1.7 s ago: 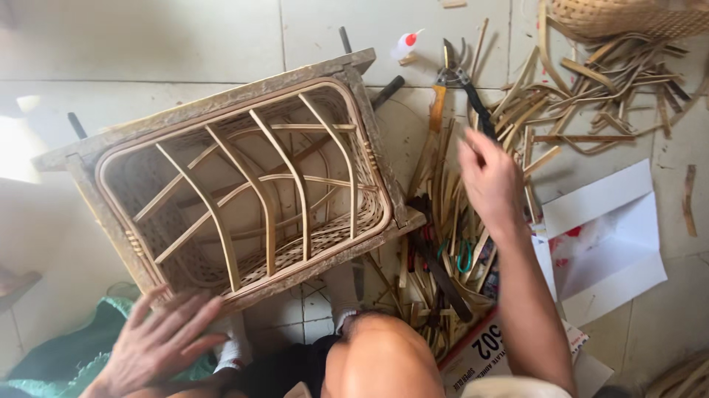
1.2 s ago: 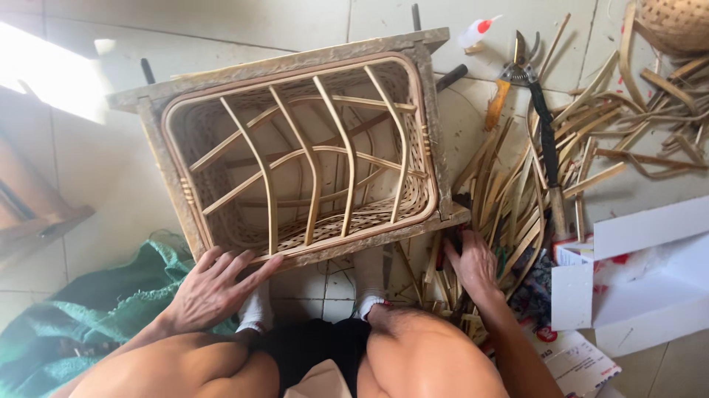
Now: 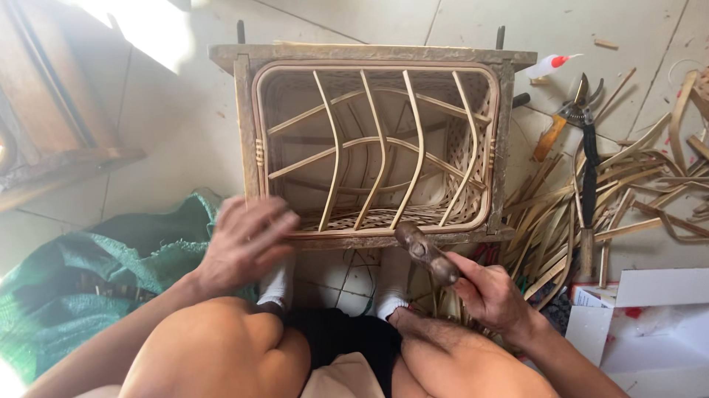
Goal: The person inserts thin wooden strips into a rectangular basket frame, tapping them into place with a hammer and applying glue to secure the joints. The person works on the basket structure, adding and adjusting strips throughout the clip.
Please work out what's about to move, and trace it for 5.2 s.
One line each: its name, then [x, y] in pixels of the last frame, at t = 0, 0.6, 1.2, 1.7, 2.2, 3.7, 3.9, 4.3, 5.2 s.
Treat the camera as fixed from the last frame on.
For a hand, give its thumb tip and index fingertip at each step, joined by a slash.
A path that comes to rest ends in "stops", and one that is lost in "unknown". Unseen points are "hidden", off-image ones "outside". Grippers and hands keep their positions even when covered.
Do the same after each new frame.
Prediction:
woven basket in wooden frame: [374, 148] [377, 151] [360, 149] [361, 147] [355, 155] [368, 159] [361, 153] [370, 155] [376, 142]
ball-peen hammer: [441, 265] [340, 247] [284, 154] [298, 35] [390, 39] [401, 25] [347, 38] [206, 97] [212, 177]
left hand: [285, 248]/[285, 209] [248, 212]/[256, 191] [235, 185]/[230, 162] [268, 162]/[226, 107] [267, 163]/[225, 108] [278, 79]/[277, 46] [250, 112]/[222, 66] [258, 220]/[247, 185] [227, 211]/[236, 186]
right hand: [447, 281]/[445, 254] [378, 267]/[363, 247] [345, 187]/[332, 167] [345, 77]/[343, 72] [411, 82]/[405, 75] [415, 85]/[409, 67] [382, 94]/[375, 70] [258, 119]/[252, 86] [268, 194]/[260, 154]

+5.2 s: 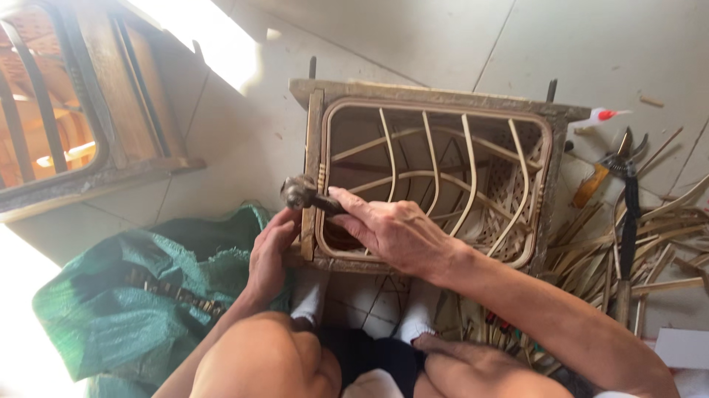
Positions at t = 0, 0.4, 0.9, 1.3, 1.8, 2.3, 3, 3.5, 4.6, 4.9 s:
woven basket in wooden frame: [432, 184] [430, 196] [425, 171] [444, 153] [422, 128] [435, 146] [434, 154] [437, 152] [433, 142] [441, 139]
ball-peen hammer: [321, 201] [326, 234] [565, 216] [636, 159] [572, 170] [545, 242] [387, 70] [376, 112] [526, 297] [511, 281]
left hand: [286, 227]/[293, 205] [306, 249]/[300, 203] [316, 176]/[300, 118] [310, 186]/[305, 179] [336, 137]/[323, 101] [354, 157]/[347, 121] [349, 212]/[343, 180] [337, 205]/[342, 182] [357, 262]/[388, 243] [356, 256]/[398, 240]
right hand: [343, 219]/[339, 183] [347, 252]/[343, 217] [536, 230]/[550, 208] [613, 160]/[623, 148] [554, 174]/[554, 173] [522, 250]/[522, 234] [398, 94]/[402, 66] [389, 130]/[388, 94] [523, 319]/[519, 306] [513, 305]/[527, 277]

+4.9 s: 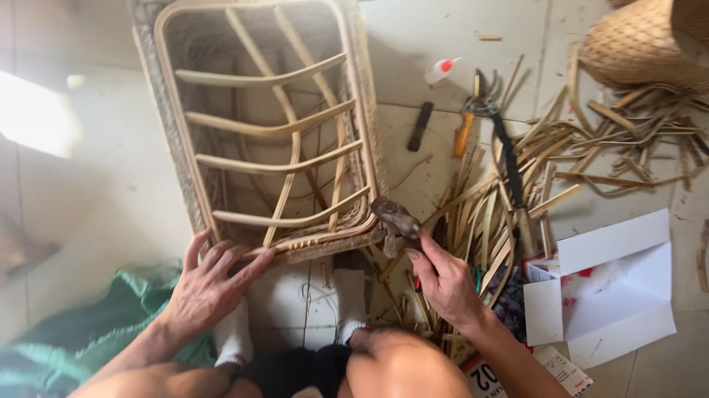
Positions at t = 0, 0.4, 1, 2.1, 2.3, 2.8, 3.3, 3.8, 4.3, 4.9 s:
woven basket in wooden frame: [266, 127] [269, 136] [271, 129] [276, 147] [283, 144] [278, 139] [278, 129] [274, 150] [272, 164] [281, 161]
ball-peen hammer: [408, 234] [340, 273] [282, 280] [437, 224] [436, 226] [452, 240] stops
left hand: [244, 276]/[272, 244] [247, 278]/[272, 248] [216, 236]/[201, 200] [158, 131]/[171, 122] [180, 123]/[180, 110] [188, 33]/outside [205, 196]/[190, 160] [199, 257]/[186, 221] [208, 283]/[195, 244] [243, 288]/[231, 269]
right hand: [414, 257]/[417, 225] [361, 285]/[351, 250] [313, 299]/[296, 264] [436, 233]/[444, 221] [431, 236]/[439, 226] [398, 267]/[412, 230] [429, 189]/[437, 173] [480, 203]/[475, 202] [454, 222]/[455, 218] [582, 178]/[608, 169]

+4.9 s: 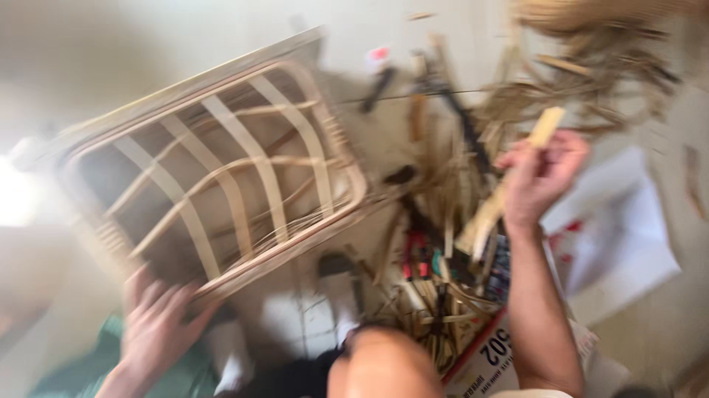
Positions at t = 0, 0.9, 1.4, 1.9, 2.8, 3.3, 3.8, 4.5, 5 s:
woven basket in wooden frame: [216, 177] [209, 194] [209, 194] [209, 194] [227, 183] [235, 182] [224, 179] [232, 189] [218, 190]
ball-peen hammer: [419, 216] [419, 216] [419, 216] [419, 216] [419, 216] [419, 216] [419, 216] [419, 216] [414, 195]
thin bamboo strip: [510, 182] [176, 244] [173, 243] [208, 234] [215, 229] [189, 216] stops
left hand: [212, 306]/[195, 290] [231, 322]/[218, 298] [118, 211]/[81, 183] [110, 172]/[125, 150] [217, 324]/[213, 296] [221, 317]/[236, 286] [213, 314]/[233, 283] [223, 322]/[221, 296] [121, 269]/[78, 248]
right hand: [526, 141]/[550, 127] [119, 173]/[117, 134] [117, 188]/[107, 155] [146, 185]/[141, 160] [177, 187]/[162, 165] [360, 155]/[356, 133] [442, 147]/[448, 129] [400, 89]/[408, 76] [405, 208]/[410, 190]

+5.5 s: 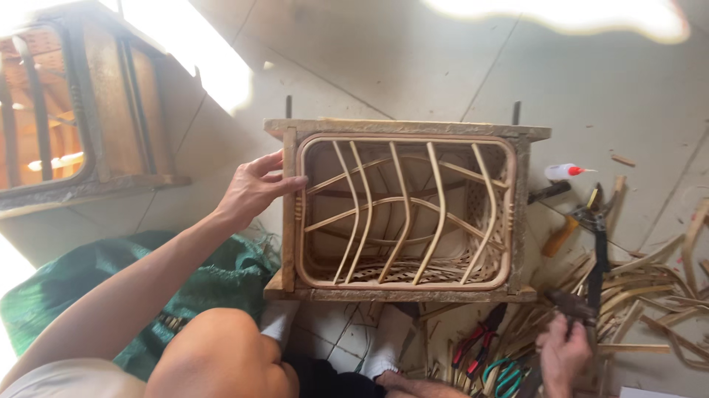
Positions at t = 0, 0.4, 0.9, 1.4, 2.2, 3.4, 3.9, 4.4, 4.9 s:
woven basket in wooden frame: [404, 212] [387, 210] [381, 207] [373, 199] [376, 193] [367, 202] [385, 214] [399, 215] [394, 212]
ball-peen hammer: [567, 321] [595, 215] [557, 134] [586, 192] [539, 320] [521, 356] stops
glue bottle with red cap: [563, 171] [563, 171] [563, 171] [563, 171] [563, 171] [563, 171] [590, 173] [411, 166] [361, 148]
left hand: [300, 181]/[290, 149] [299, 181]/[287, 153] [294, 180]/[286, 160] [293, 172]/[286, 152] [291, 171]/[285, 162] [283, 174]/[279, 173] [296, 185]/[288, 180] [287, 185]/[285, 170] [285, 184]/[280, 166]
right hand: [559, 311]/[556, 320] [577, 212]/[562, 205] [530, 132]/[522, 134] [557, 194]/[550, 179] [529, 325]/[523, 313] [552, 292]/[561, 289] [581, 163]/[592, 170] [405, 184]/[417, 153] [362, 166]/[364, 134]

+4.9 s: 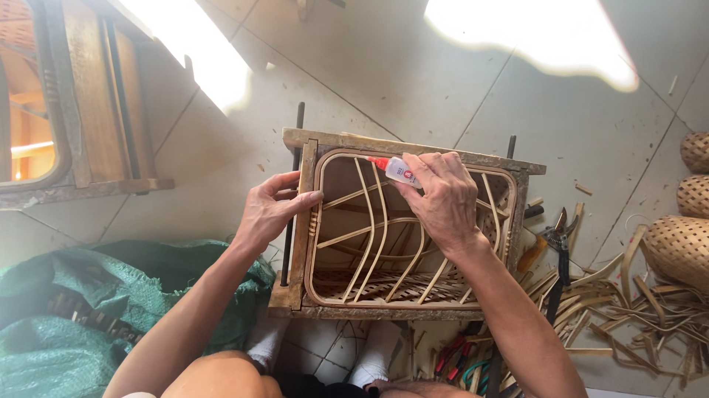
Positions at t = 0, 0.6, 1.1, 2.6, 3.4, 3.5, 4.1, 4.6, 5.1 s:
woven basket in wooden frame: [408, 230] [407, 230] [408, 231] [399, 233] [392, 229] [392, 229] [386, 226] [378, 219] [372, 221]
glue bottle with red cap: [400, 170] [403, 170] [421, 173] [488, 180] [514, 180] [520, 181] [551, 195] [533, 240] [526, 230]
left hand: [317, 195]/[301, 174] [318, 196]/[300, 172] [318, 194]/[301, 171] [315, 189]/[302, 167] [313, 187]/[299, 166] [312, 187]/[299, 166] [309, 187]/[297, 169] [304, 184]/[296, 169] [298, 186]/[285, 171]
right hand: [395, 187]/[405, 157] [400, 185]/[410, 158] [414, 188]/[427, 162] [478, 187]/[491, 169] [504, 187]/[520, 169] [510, 188]/[525, 171] [535, 200]/[551, 186] [529, 240]/[517, 242] [525, 226]/[512, 232]

